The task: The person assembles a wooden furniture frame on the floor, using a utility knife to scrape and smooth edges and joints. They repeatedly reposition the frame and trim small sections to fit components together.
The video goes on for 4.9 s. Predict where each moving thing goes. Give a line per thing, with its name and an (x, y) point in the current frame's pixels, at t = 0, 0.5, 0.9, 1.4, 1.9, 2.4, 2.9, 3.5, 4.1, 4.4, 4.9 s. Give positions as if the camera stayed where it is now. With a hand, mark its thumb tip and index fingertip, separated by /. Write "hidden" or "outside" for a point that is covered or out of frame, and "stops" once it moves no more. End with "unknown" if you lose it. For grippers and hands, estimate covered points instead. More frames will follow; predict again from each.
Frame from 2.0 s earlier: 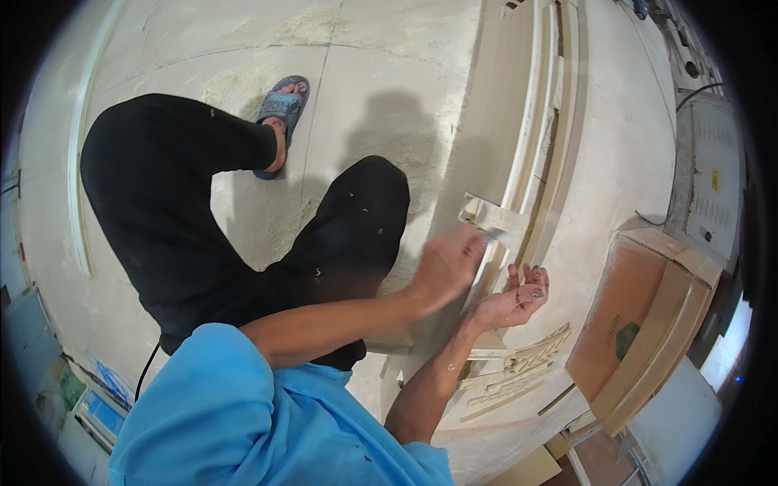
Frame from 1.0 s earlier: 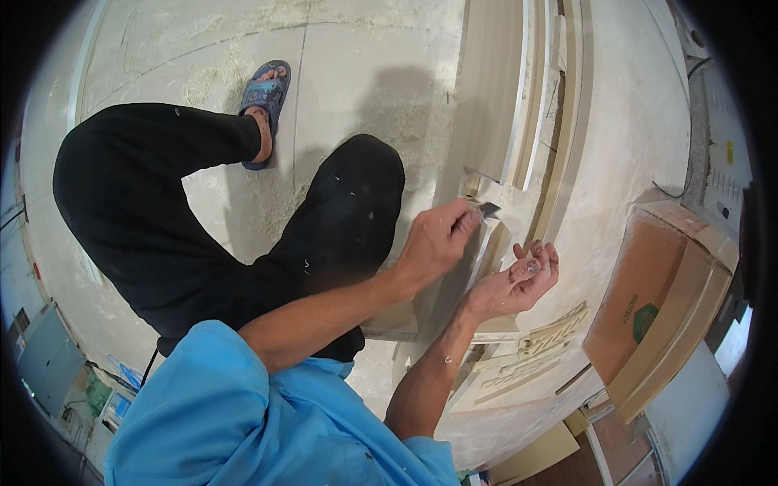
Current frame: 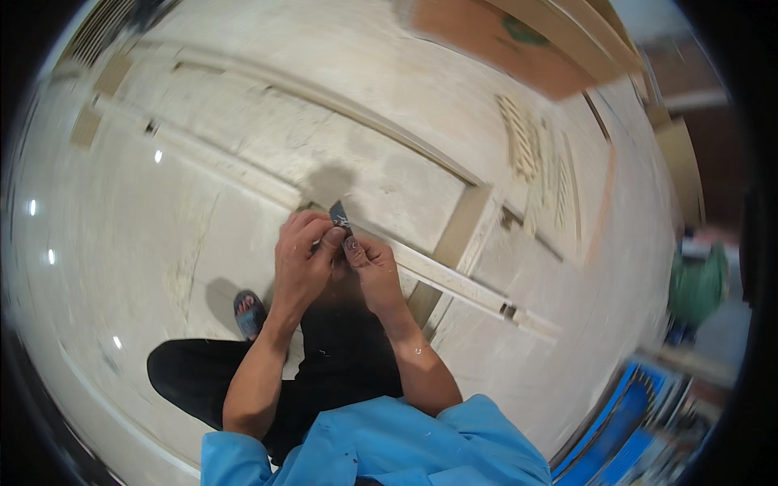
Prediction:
small metal utility knife blade: (340, 217) (472, 335) (464, 287) (465, 287) (470, 293) (480, 290) (481, 280) (481, 290) stops
long notched wooden frame board: (314, 209) (355, 228) (347, 205) (341, 190) (425, 241) (427, 245) (431, 243) (418, 242) stops
left hand: (342, 236)/(335, 223) (344, 253)/(366, 219) (313, 218)/(318, 179) (319, 216)/(321, 178) (431, 275)/(447, 248) (434, 279)/(448, 253) (431, 276)/(443, 247) (429, 276)/(448, 245) (432, 280)/(450, 250) stops
right hand: (348, 242)/(332, 251) (464, 337)/(457, 332) (458, 294)/(455, 290) (460, 293)/(459, 289) (459, 297)/(476, 289) (456, 301)/(480, 291) (465, 308)/(491, 295) (473, 299)/(481, 287) (472, 303)/(487, 291) (461, 300)/(479, 288) (462, 299)/(479, 289)

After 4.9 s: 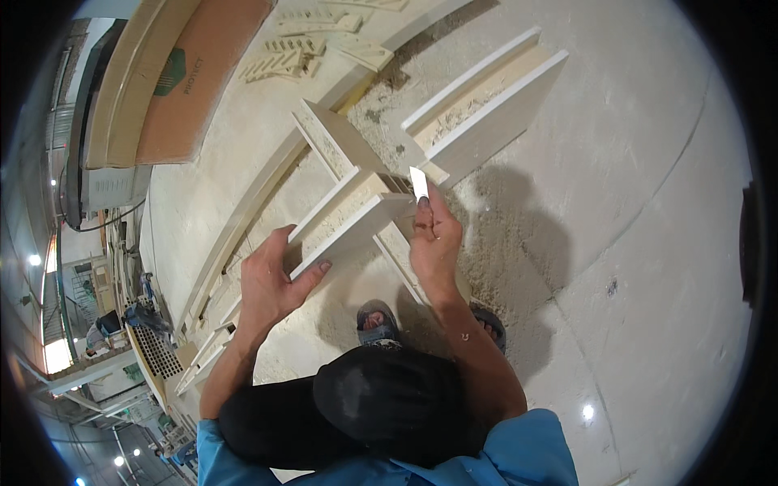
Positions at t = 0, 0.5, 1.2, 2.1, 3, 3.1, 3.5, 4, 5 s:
small metal utility knife blade: (419, 185) (403, 186) (419, 192) (416, 199) (401, 187) (403, 174) (350, 190) (532, 237) (349, 60)
long notched wooden frame board: (310, 243) (309, 242) (312, 242) (309, 241) (309, 238) (307, 240) (305, 236) (304, 252) (276, 245)
left hand: (324, 263)/(295, 230) (324, 266)/(296, 230) (324, 264)/(294, 227) (321, 264)/(290, 227) (322, 262)/(290, 230) (322, 262)/(290, 231) (325, 264)/(296, 225) (386, 239)/(416, 200) (328, 92)/(343, 108)
right hand: (416, 216)/(416, 179) (408, 215)/(409, 182) (401, 223)/(420, 182) (382, 220)/(405, 182) (406, 207)/(399, 182) (407, 200)/(401, 179) (361, 236)/(365, 191) (530, 257)/(518, 253) (371, 55)/(372, 31)

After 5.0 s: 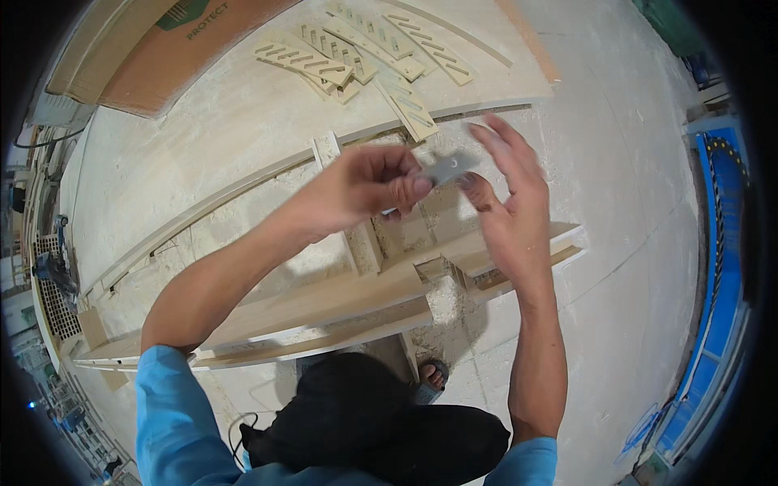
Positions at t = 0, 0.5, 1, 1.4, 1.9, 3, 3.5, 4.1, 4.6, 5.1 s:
small metal utility knife blade: (447, 169) (420, 268) (423, 269) (428, 283) (427, 267) (427, 263) (411, 307) (419, 285) (424, 271) (421, 271)
left hand: (418, 194)/(412, 203) (405, 262)/(403, 259) (411, 267)/(407, 263) (412, 284)/(419, 277) (411, 271)/(414, 268) (403, 261)/(413, 259) (391, 285)/(398, 284) (395, 333)/(430, 328) (398, 267)/(416, 268) (400, 260)/(409, 261)
right hand: (468, 177)/(477, 149) (520, 185)/(520, 187) (516, 184)/(516, 188) (512, 180)/(518, 185) (510, 181)/(516, 186) (504, 181)/(515, 185) stops

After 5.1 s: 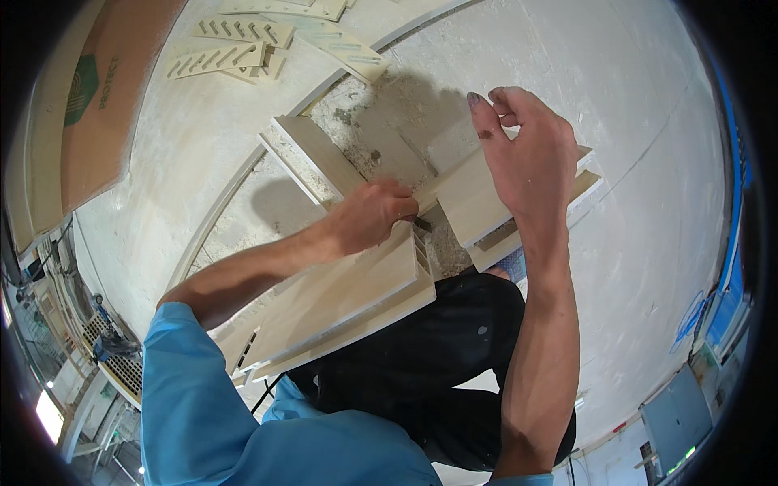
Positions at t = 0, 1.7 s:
small metal utility knife blade: (422, 224) (425, 103)
left hand: (396, 218)/(406, 216) (412, 126)/(394, 113)
right hand: (480, 105)/(496, 103) (416, 91)/(404, 142)

